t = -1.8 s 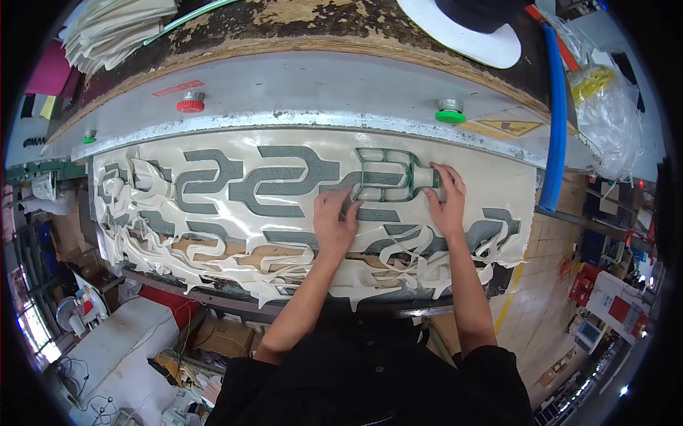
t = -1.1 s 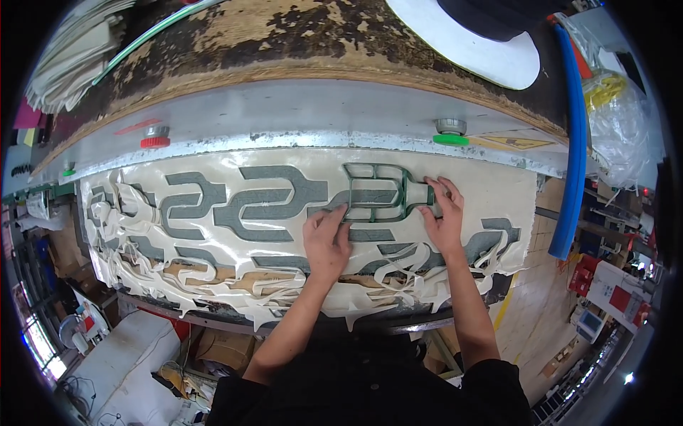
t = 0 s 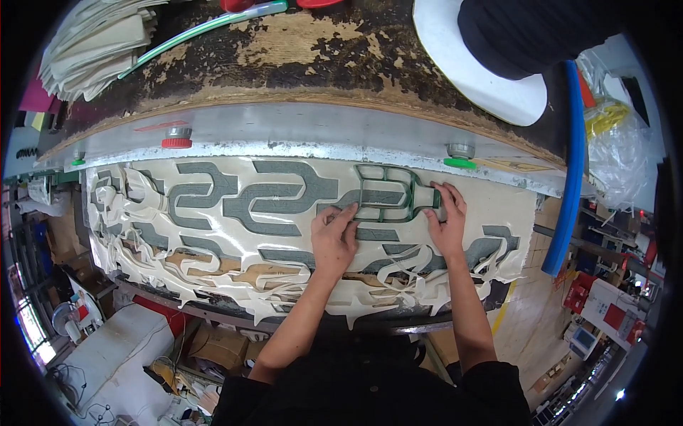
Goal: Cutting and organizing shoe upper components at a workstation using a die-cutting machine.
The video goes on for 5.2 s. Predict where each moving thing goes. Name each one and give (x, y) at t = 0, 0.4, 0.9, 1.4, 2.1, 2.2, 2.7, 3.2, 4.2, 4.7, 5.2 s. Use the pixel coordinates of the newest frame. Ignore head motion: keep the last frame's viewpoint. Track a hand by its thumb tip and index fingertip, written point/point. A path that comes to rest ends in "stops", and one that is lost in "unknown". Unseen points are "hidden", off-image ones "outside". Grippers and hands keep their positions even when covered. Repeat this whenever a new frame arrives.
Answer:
green metal cutting die: (393, 194) (395, 199) (403, 211) (414, 237) (395, 198) (397, 208) (392, 205) (397, 206) hidden hidden (420, 238)
large cream material sheet: (307, 228) (307, 228) (307, 228) (315, 202) (305, 239) (305, 239) (305, 239) (305, 239) (310, 248) (323, 237) (303, 200)
sliding cutting table: (307, 244) (307, 244) (307, 244) (314, 222) (306, 255) (306, 255) (306, 255) (306, 255) (309, 260) (322, 251) (302, 216)
left hand: (353, 225)/(355, 205) (354, 225)/(354, 206) (360, 240)/(350, 218) (352, 315)/(349, 301) (354, 249)/(339, 225) (363, 253)/(351, 228) (363, 255)/(350, 227) (349, 288)/(337, 274) (351, 340)/(344, 329) (349, 334)/(343, 321) (415, 284)/(417, 272)
right hand: (429, 211)/(436, 186) (424, 210)/(435, 186) (426, 216)/(440, 190) (420, 195)/(425, 193) (422, 223)/(444, 193) (421, 225)/(442, 197) (422, 218)/(436, 194) (427, 221)/(448, 197) (392, 341)/(403, 332) (393, 335)/(402, 323) (455, 251)/(455, 249)

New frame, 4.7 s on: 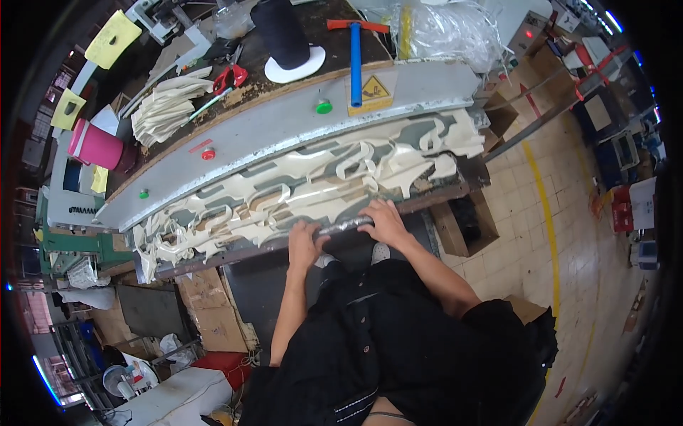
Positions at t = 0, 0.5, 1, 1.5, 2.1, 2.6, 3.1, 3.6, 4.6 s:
green metal cutting die: hidden (337, 149) (342, 158) (306, 230) (261, 264) (231, 265) (199, 280) (227, 265) (410, 164)
large cream material sheet: (302, 190) (315, 218) stops
sliding cutting table: (306, 202) (318, 231) stops
cream U-shaped cut piece: hidden (337, 149) (326, 180) (312, 222) (258, 270) (277, 234) (209, 231) (197, 229) hidden
left hand: (328, 237)/(319, 226) (350, 177)/(346, 169) (352, 159)/(345, 141) (302, 228)/(296, 216) (250, 269)/(255, 255) (206, 274)/(212, 265) (179, 281)/(181, 274) (214, 260)/(218, 257) (377, 168)/(378, 176)
right hand: (360, 229)/(362, 215) (376, 154)/(376, 154) (382, 160)/(382, 159) (316, 230)/(319, 204) (273, 253)/(279, 254) (310, 214)/(314, 220) (229, 213)/(236, 211) (326, 188)/(334, 174) (427, 183)/(446, 145)

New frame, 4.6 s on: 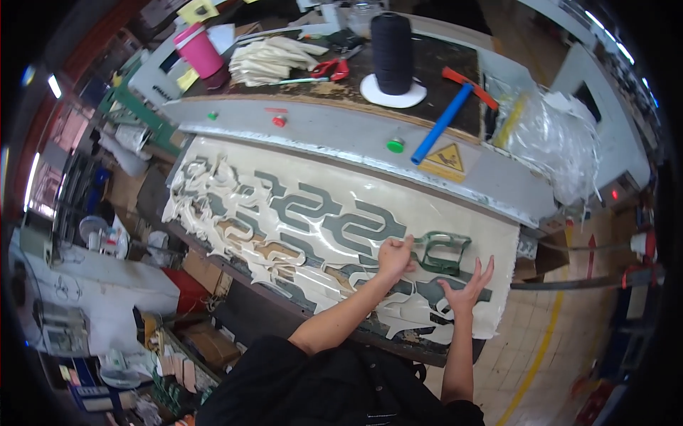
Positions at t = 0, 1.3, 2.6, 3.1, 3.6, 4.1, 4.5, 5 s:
green metal cutting die: (439, 251) (423, 242) (420, 238) (420, 234) (423, 231) (413, 229) (430, 231) (432, 234)
left hand: (406, 234)/(403, 242) (397, 261)/(387, 235) stops
right hand: (440, 279)/(480, 257) (435, 270)/(444, 255) (441, 271)/(443, 257) (443, 273)/(443, 256) (443, 271)/(444, 254) (441, 273)/(441, 257) (443, 272)/(444, 255) (442, 266)/(448, 252)

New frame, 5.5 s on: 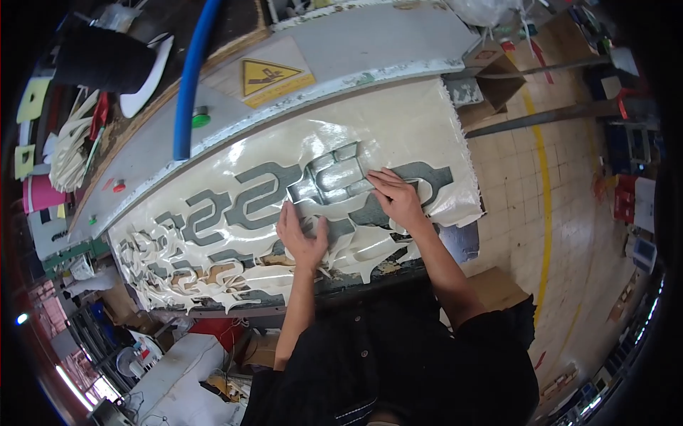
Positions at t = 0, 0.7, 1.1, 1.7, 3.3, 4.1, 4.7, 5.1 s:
green metal cutting die: (332, 176) (309, 128) hidden hidden (274, 150) (359, 158) (352, 153) (346, 155)
large cream material sheet: (299, 208) (277, 175) (260, 172) (254, 172) (292, 212) stops
sliding cutting table: (303, 223) (283, 189) (267, 185) (263, 186) (296, 226) stops
left hand: (322, 220)/(289, 201) (202, 124)/(199, 137) (284, 186)/(278, 188) (329, 237)/(312, 225) (267, 156)/(265, 146) (325, 177)/(316, 176) (328, 188)/(321, 180) (328, 190)/(317, 178)
right hand: (374, 191)/(369, 175) (361, 254)/(356, 234) (359, 245)/(353, 223) (367, 231)/(368, 210) (377, 159)/(377, 148) (397, 161)/(396, 136) (390, 156)/(390, 131) (386, 155)/(383, 129)

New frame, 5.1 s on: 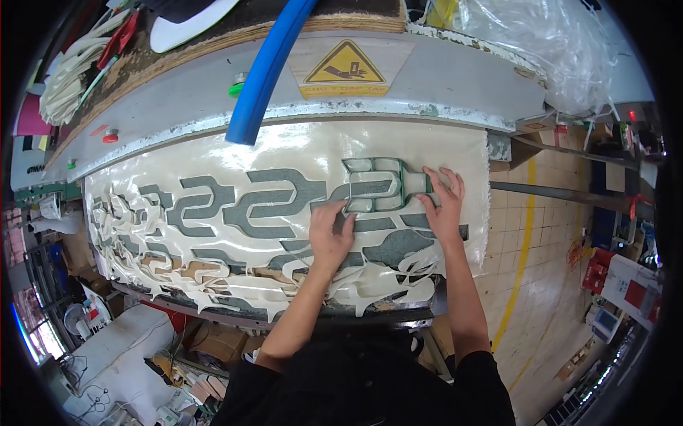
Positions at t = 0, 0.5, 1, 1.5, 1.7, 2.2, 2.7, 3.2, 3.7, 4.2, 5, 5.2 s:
green metal cutting die: (382, 185) (378, 182) (380, 183) (378, 182) (379, 182) (378, 183) (380, 183) (382, 184) (389, 148) stops
large cream material sheet: (288, 218) (288, 218) (288, 218) (288, 218) (288, 218) (288, 218) (288, 218) (288, 218) (281, 185) (266, 181) (265, 171) (274, 188)
sliding cutting table: (288, 233) (288, 233) (288, 233) (288, 233) (288, 233) (288, 233) (288, 233) (288, 233) (282, 201) (269, 198) (267, 190) (275, 204)
left hand: (352, 215)/(345, 201) (348, 216)/(342, 202) (349, 216)/(329, 187) (348, 217)/(343, 194) (348, 216)/(344, 194) (350, 218)/(327, 187) (349, 216)/(344, 193) (351, 217)/(343, 192) (246, 131)/(222, 129) (338, 294)/(323, 275) (345, 303)/(334, 287) (362, 288)/(343, 278)
right hand: (419, 194)/(426, 169) (415, 192)/(421, 166) (418, 192)/(423, 166) (415, 191)/(421, 165) (416, 192)/(421, 166) (419, 194)/(423, 170) (417, 192)/(423, 168) (419, 194)/(427, 168) (375, 304)/(379, 287) (377, 311)/(384, 291) (393, 300)/(399, 287) (412, 284)/(416, 275)

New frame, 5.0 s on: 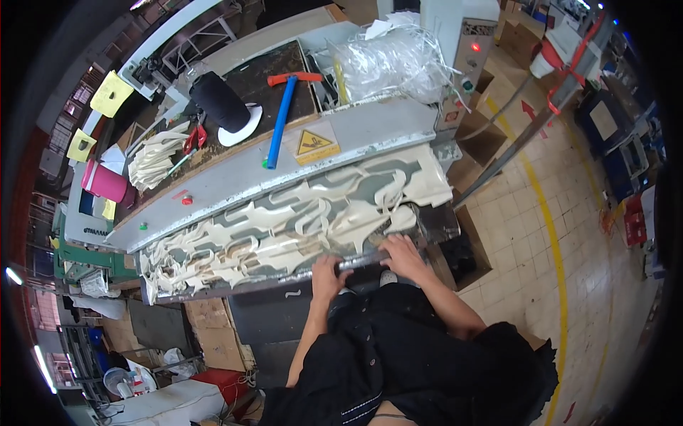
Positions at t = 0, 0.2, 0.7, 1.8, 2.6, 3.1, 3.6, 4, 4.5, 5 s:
green metal cutting die: (351, 173) (351, 173) (356, 195) (370, 189) (290, 265) (240, 305) (181, 320) (206, 320) (277, 290) (402, 185)
large cream material sheet: (293, 220) (307, 250) stops
sliding cutting table: (298, 233) (311, 262) stops
cream U-shaped cut piece: hidden hidden hidden hidden (302, 245) (245, 300) (315, 281) (208, 270) (207, 261) hidden
left hand: (353, 272)/(342, 261) (359, 257)/(347, 255) (389, 195)/(383, 180) (375, 190)/(371, 173) (293, 268)/(295, 264) (238, 307)/(244, 299) (176, 320)/(178, 315) (189, 316)/(194, 316) (244, 279)/(245, 287) (373, 187)/(372, 197)
right hand: (384, 263)/(384, 250) (392, 246)/(394, 241) (398, 188)/(398, 184) (379, 190)/(376, 173) (286, 274)/(285, 248) (269, 288)/(272, 284) (345, 249)/(358, 244) (234, 257)/(236, 251) (391, 200)/(393, 187) (429, 198)/(440, 170)

